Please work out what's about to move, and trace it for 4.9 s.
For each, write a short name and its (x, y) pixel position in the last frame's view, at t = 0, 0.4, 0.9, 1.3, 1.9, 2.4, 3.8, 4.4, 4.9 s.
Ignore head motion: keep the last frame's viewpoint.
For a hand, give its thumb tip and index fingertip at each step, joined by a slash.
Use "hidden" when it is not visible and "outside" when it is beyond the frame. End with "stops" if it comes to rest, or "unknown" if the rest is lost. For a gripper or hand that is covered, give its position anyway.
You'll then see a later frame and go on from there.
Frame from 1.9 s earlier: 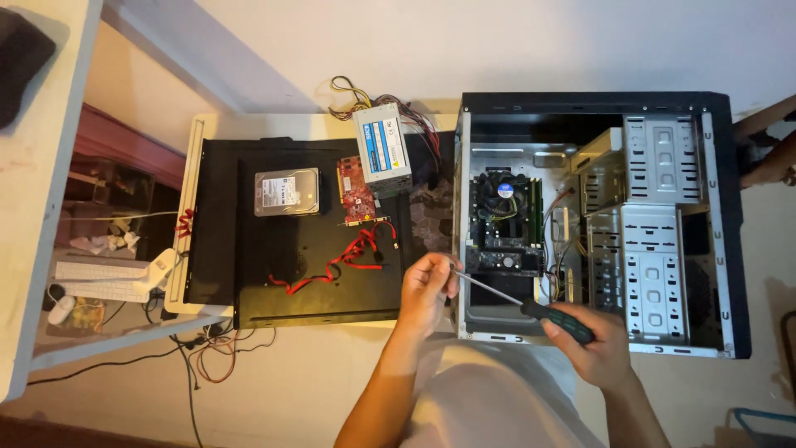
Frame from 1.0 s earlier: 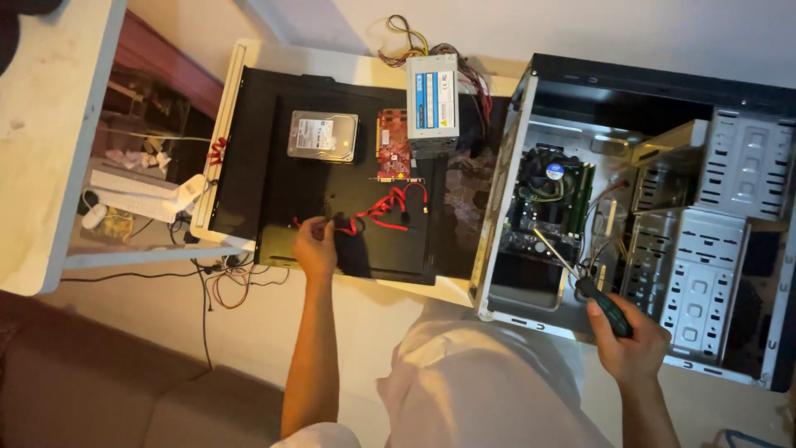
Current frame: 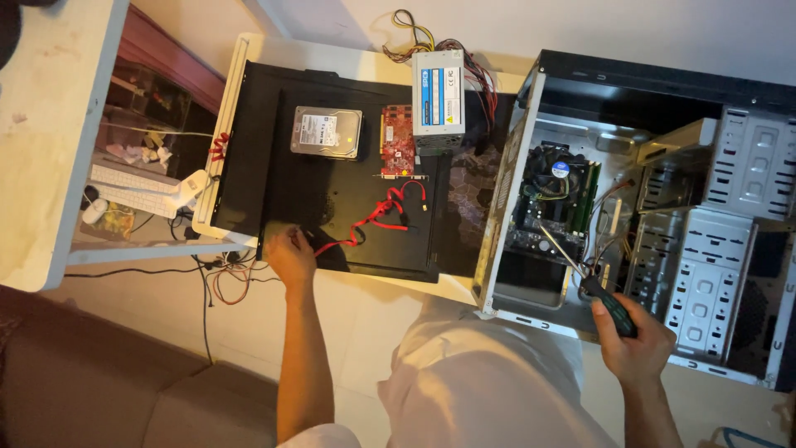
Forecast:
left hand: (300, 233)/(297, 229) (309, 211)/(303, 212) (303, 211)/(299, 215) (308, 219)/(303, 215) (297, 216)/(295, 218) (317, 217)/(312, 221) (312, 219)/(311, 211) (309, 212)/(305, 213) (377, 227)/(381, 225)

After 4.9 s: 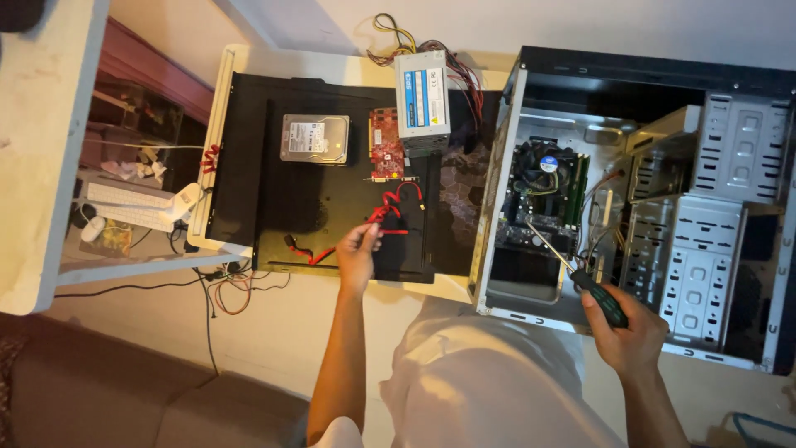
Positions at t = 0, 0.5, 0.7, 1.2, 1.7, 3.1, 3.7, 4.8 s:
screwdriver with dark green handle: (580, 277) (582, 278) (576, 279) (576, 280) (575, 280) (527, 298) (535, 282) (568, 260)
left hand: (372, 230)/(376, 227) (375, 225)/(374, 220) (360, 222)/(357, 216) (313, 228)/(303, 220) (298, 247)/(288, 237) (457, 258)/(463, 258) (464, 234)/(470, 239) (470, 207)/(484, 207)
right hand: (590, 300)/(606, 289) (589, 299)/(606, 289) (585, 301)/(599, 290) (586, 301)/(601, 288) (585, 302)/(600, 290) (541, 322)/(547, 305) (548, 305)/(555, 290) (593, 277)/(603, 268)

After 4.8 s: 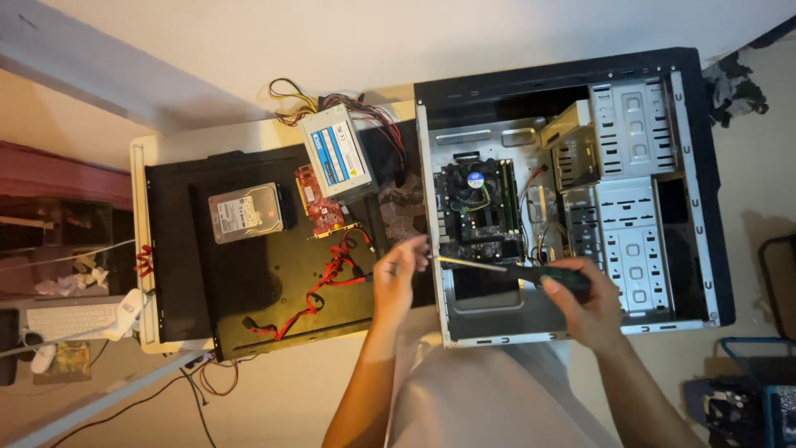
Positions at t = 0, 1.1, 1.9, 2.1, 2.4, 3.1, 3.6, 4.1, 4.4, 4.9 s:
screwdriver with dark green handle: (516, 271) (486, 247) (478, 247) (471, 246) (453, 244) (446, 231) (451, 240) stops
left hand: (410, 249)/(425, 242) (411, 258)/(421, 241) (409, 257)/(426, 242) (411, 258)/(430, 242) (413, 258)/(431, 238) (427, 266)/(432, 241) (429, 249)/(432, 232) (417, 244)/(434, 242) (429, 265)/(432, 237) (433, 262)/(439, 243)
right hand: (542, 282)/(548, 270) (478, 253)/(489, 235) (470, 257)/(483, 236) (470, 258)/(471, 235) (453, 256)/(455, 235) (468, 262)/(445, 239) (449, 252)/(451, 234) (452, 264)/(451, 233) (469, 256)/(453, 233) (455, 261)/(461, 241)

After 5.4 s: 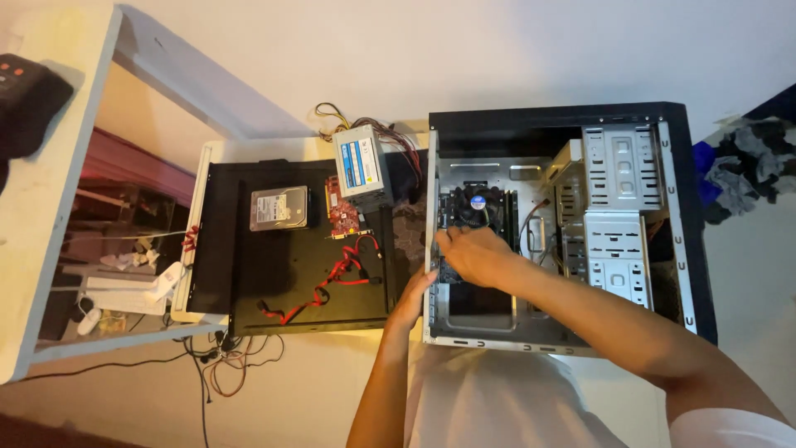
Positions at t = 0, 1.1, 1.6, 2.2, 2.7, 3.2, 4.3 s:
left hand: (436, 272)/(438, 255) (433, 271)/(441, 254) (431, 272)/(440, 254) (435, 270)/(443, 251) (432, 277)/(436, 246) (434, 275)/(436, 245) (443, 275)/(433, 237)

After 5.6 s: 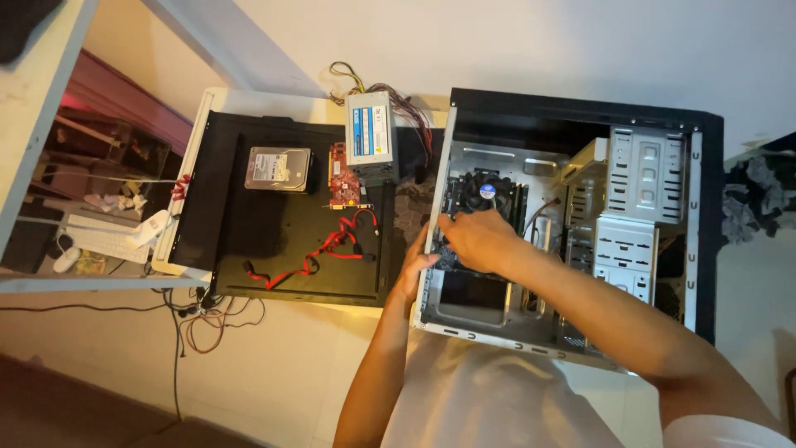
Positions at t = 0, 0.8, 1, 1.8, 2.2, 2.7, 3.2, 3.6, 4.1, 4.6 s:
left hand: (437, 262)/(435, 222) (438, 260)/(434, 220) (437, 260)/(435, 219) (437, 257)/(434, 220) (431, 242)/(425, 216) (467, 168)/(438, 132) (458, 162)/(436, 134) (457, 162)/(442, 135) (453, 207)/(430, 193) (438, 232)/(438, 230)
right hand: (454, 247)/(456, 231) (453, 242)/(456, 227) (453, 243)/(454, 226) (455, 241)/(457, 228) (461, 246)/(468, 230) (464, 237)/(461, 218) (461, 234)/(463, 219) (460, 233)/(466, 217) (466, 232)/(473, 219) (459, 234)/(467, 221)

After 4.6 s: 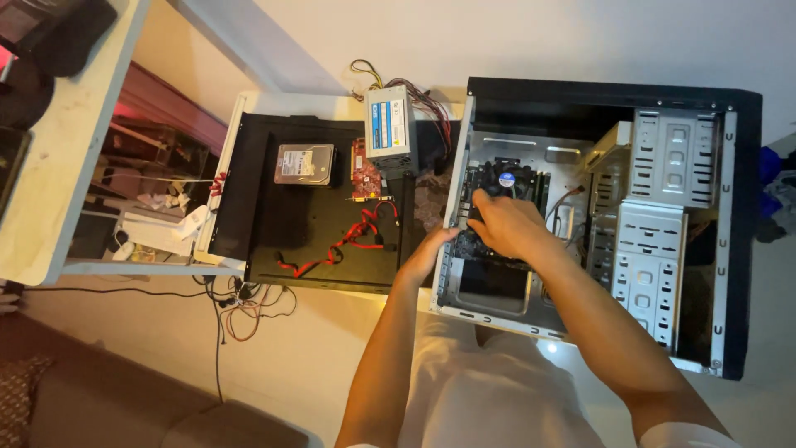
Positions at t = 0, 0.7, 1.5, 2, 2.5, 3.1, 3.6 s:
right hand: (476, 223)/(485, 210) (473, 224)/(485, 211) (463, 228)/(468, 213) (465, 231)/(465, 212) (463, 229)/(470, 210) (468, 232)/(473, 210) (469, 231)/(481, 208)

